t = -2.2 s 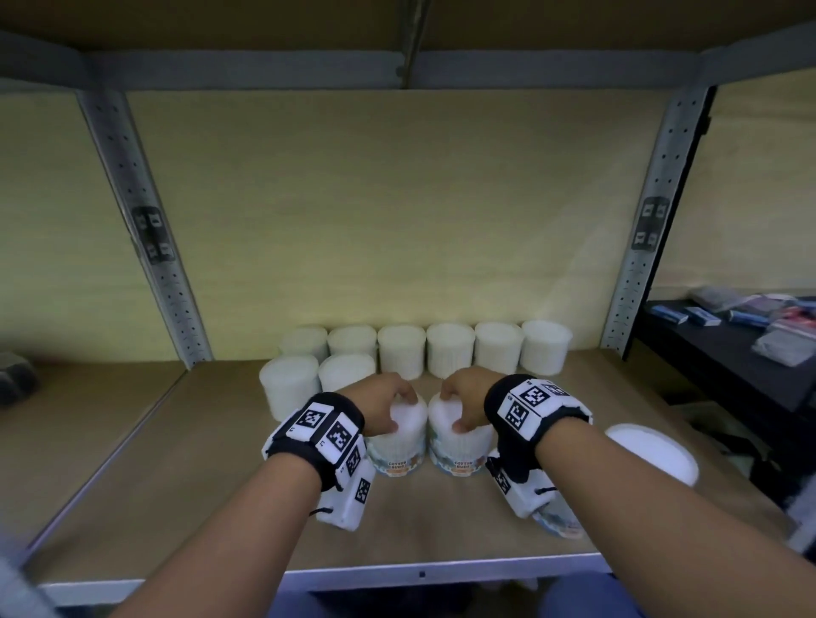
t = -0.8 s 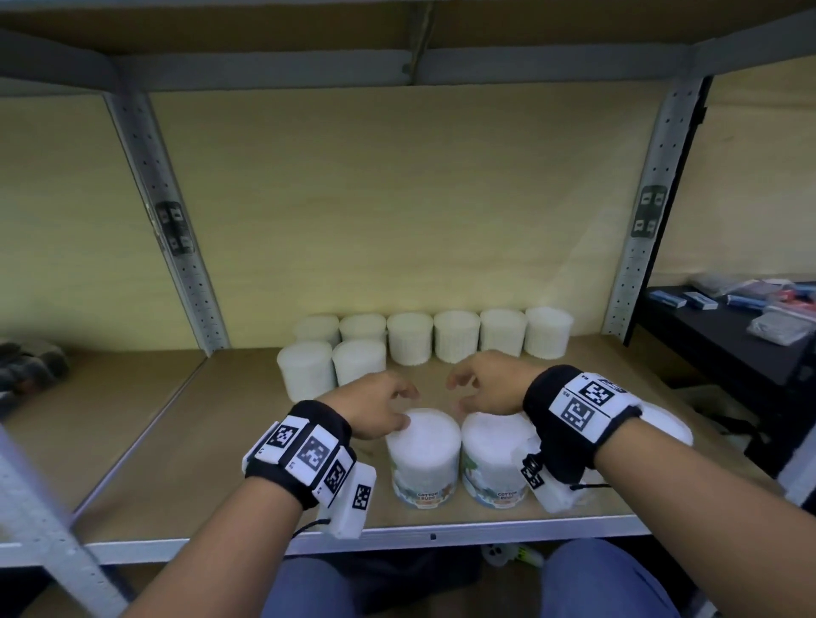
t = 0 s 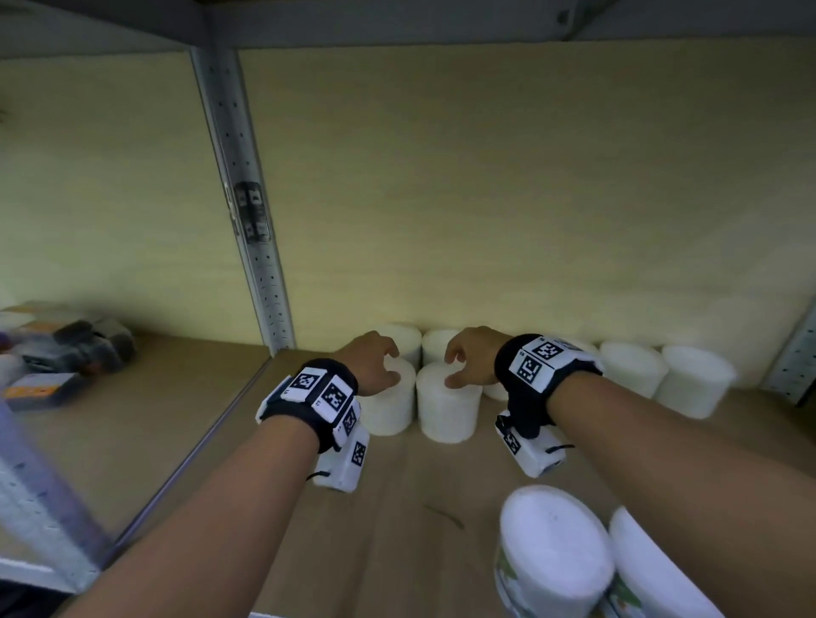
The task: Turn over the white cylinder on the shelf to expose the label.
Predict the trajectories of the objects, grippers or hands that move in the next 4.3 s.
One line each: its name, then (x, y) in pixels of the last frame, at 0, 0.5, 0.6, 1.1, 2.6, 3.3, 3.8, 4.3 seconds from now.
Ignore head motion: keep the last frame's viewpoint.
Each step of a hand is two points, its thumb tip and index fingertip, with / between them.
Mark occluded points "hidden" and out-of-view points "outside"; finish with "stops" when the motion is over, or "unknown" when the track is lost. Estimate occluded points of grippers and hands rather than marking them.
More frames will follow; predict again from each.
left hand: (400, 374)/(395, 350) (403, 382)/(396, 356) (403, 382)/(396, 357) (403, 384)/(396, 358) (402, 383)/(397, 358) (402, 382)/(398, 358) (402, 383)/(398, 358) (379, 385)/(406, 363)
right hand: (444, 382)/(449, 359) (436, 392)/(445, 365) (435, 392)/(445, 365) (453, 391)/(430, 364) (437, 395)/(434, 362) (432, 393)/(443, 363) (440, 398)/(434, 363) (439, 397)/(435, 363)

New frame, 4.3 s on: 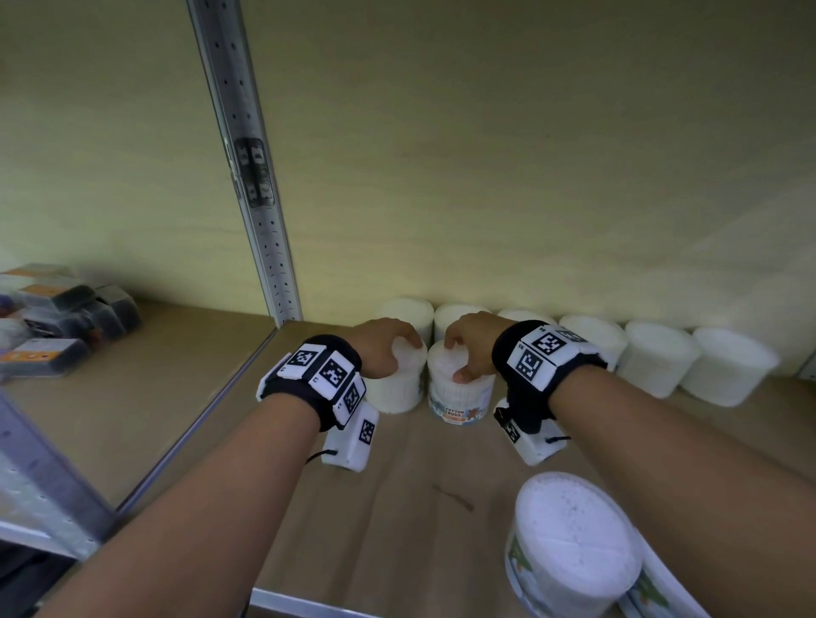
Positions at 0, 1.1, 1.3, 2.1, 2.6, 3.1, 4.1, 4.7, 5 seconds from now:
white cylindrical tub with label: (396, 377) (401, 378) (401, 377) (401, 377) (398, 378) (398, 377) (351, 441) (340, 541) (353, 579)
white cylindrical tub with label: (459, 385) (459, 385) (459, 385) (460, 385) (459, 386) (459, 385) (428, 424) (438, 510) (455, 531)
left hand: (388, 361)/(417, 339) (412, 352)/(397, 329) (412, 353)/(399, 328) (415, 354)/(401, 333) (409, 354)/(410, 333) (406, 362)/(409, 336) (372, 414)/(376, 379) (369, 483)/(376, 439) (386, 503)/(393, 457)
right hand: (451, 376)/(448, 339) (449, 376)/(449, 340) (449, 375)/(449, 339) (450, 376)/(449, 340) (450, 375)/(449, 339) (451, 376)/(449, 340) (408, 423)/(434, 389) (430, 521)/(430, 459) (450, 550)/(441, 477)

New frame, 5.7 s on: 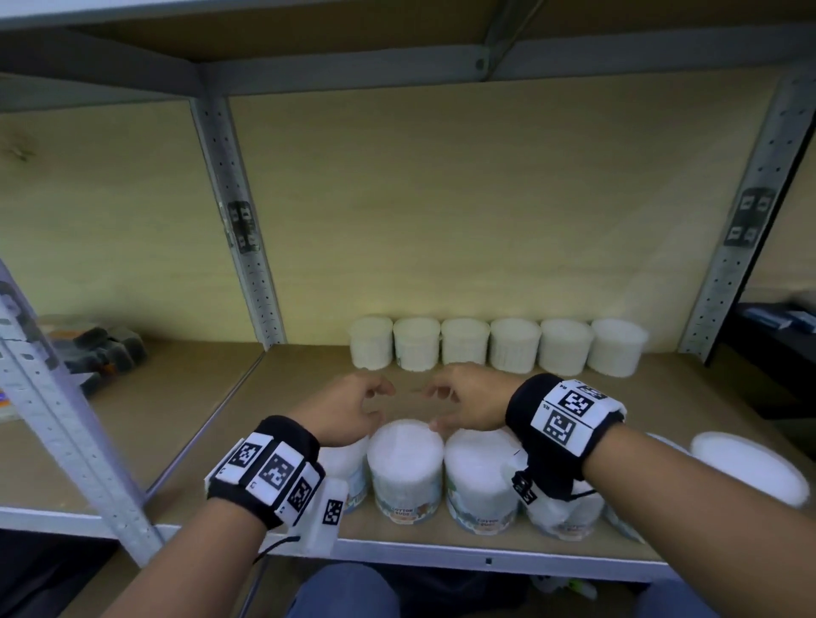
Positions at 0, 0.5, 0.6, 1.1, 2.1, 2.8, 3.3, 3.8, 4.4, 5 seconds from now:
left hand: (385, 413)/(396, 387) (520, 345)/(515, 325) (541, 334)/(535, 317) (593, 326)/(580, 309) (584, 337)/(571, 322) stops
right hand: (427, 426)/(424, 390) (589, 357)/(590, 343) (611, 347)/(614, 335) (620, 324)/(626, 314) (627, 337)/(611, 325) (610, 337)/(616, 322) (608, 327)/(608, 313) (608, 338)/(610, 322) (601, 331)/(617, 320) (602, 327)/(614, 316)

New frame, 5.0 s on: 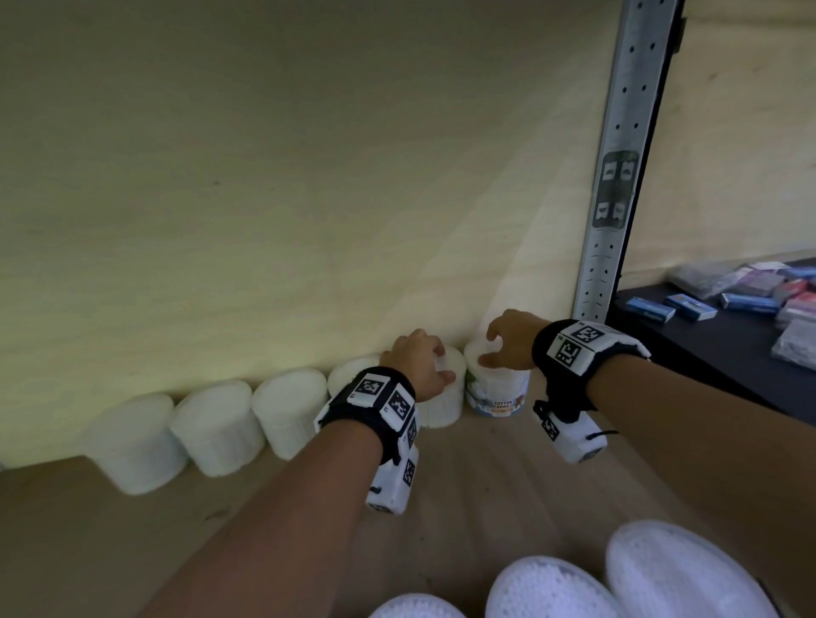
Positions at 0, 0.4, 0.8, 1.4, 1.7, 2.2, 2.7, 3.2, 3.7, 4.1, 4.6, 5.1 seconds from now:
left hand: (453, 372)/(440, 351) (453, 372)/(440, 351) (453, 372)/(440, 351) (420, 372)/(454, 359) (454, 367)/(434, 350) (434, 373)/(446, 352) (458, 360)/(433, 349) (443, 376)/(445, 352) (455, 361)/(426, 346) (442, 372)/(440, 345) (456, 371)/(438, 350) (457, 371)/(439, 352)
right hand: (475, 354)/(488, 332) (487, 365)/(484, 338) (487, 365)/(482, 338) (488, 368)/(484, 338) (487, 367)/(485, 338) (487, 367)/(485, 338) (487, 364)/(485, 336) (488, 364)/(484, 337) (487, 366)/(485, 338) (488, 365)/(484, 338) (488, 369)/(486, 340) (480, 368)/(489, 331)

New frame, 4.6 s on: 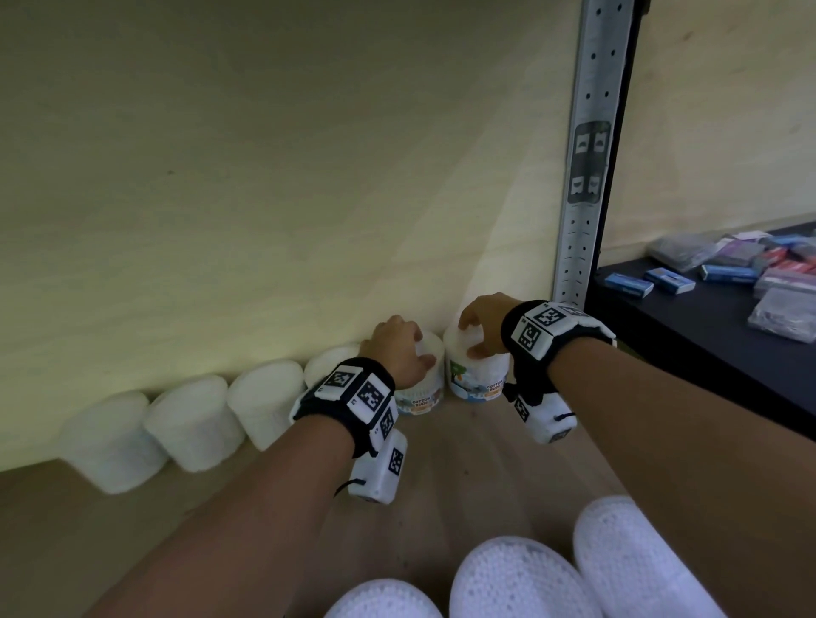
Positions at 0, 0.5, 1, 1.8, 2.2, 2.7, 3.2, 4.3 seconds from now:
white cylindrical tub with label: (420, 377) (421, 378) (448, 422) (479, 496) (478, 501) (463, 507) stops
white cylindrical tub with label: (476, 364) (473, 367) (509, 418) (570, 495) (574, 498) (516, 520) stops
white cylindrical tub with label: (324, 363) (324, 363) (324, 363) (324, 363) (324, 363) (324, 363) (312, 401) (317, 401)
left hand: (434, 355)/(416, 336) (434, 356)/(418, 337) (460, 396)/(436, 378) (504, 500)/(473, 448) (507, 497)/(476, 447) (341, 425)/(335, 385) (278, 385)/(271, 360) (283, 387)/(276, 365)
right hand: (466, 352)/(465, 323) (459, 352)/(469, 314) (500, 406)/(495, 373) (541, 489)/(538, 422) (544, 481)/(529, 414) (438, 407)/(437, 386) (332, 375)/(343, 355) (345, 363)/(332, 356)

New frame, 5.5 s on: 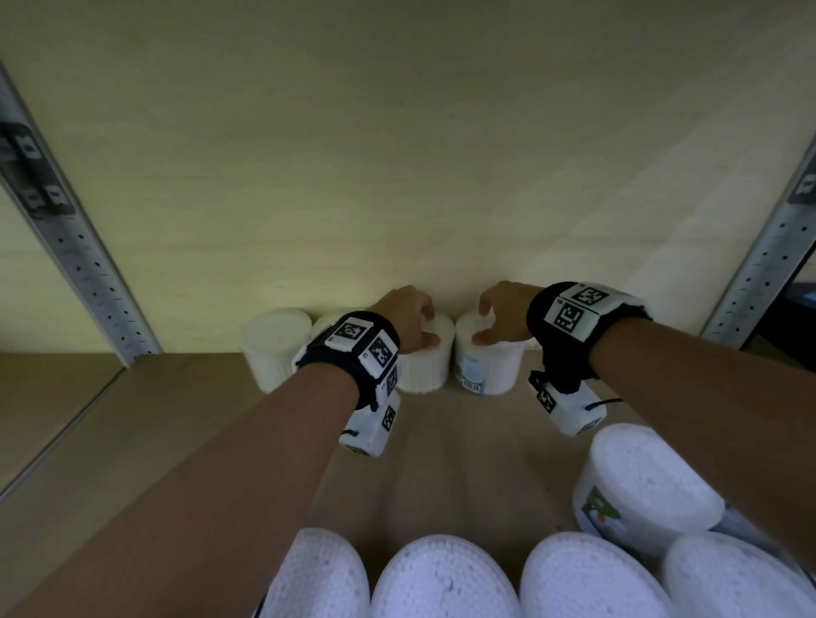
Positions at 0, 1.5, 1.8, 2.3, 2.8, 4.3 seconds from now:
left hand: (439, 336)/(428, 313) (438, 337)/(430, 313) (438, 336)/(430, 312) (437, 339)/(431, 315) (408, 337)/(442, 324) (443, 336)/(423, 314)
right hand: (467, 331)/(484, 307) (469, 338)/(480, 306) (480, 343)/(473, 312) stops

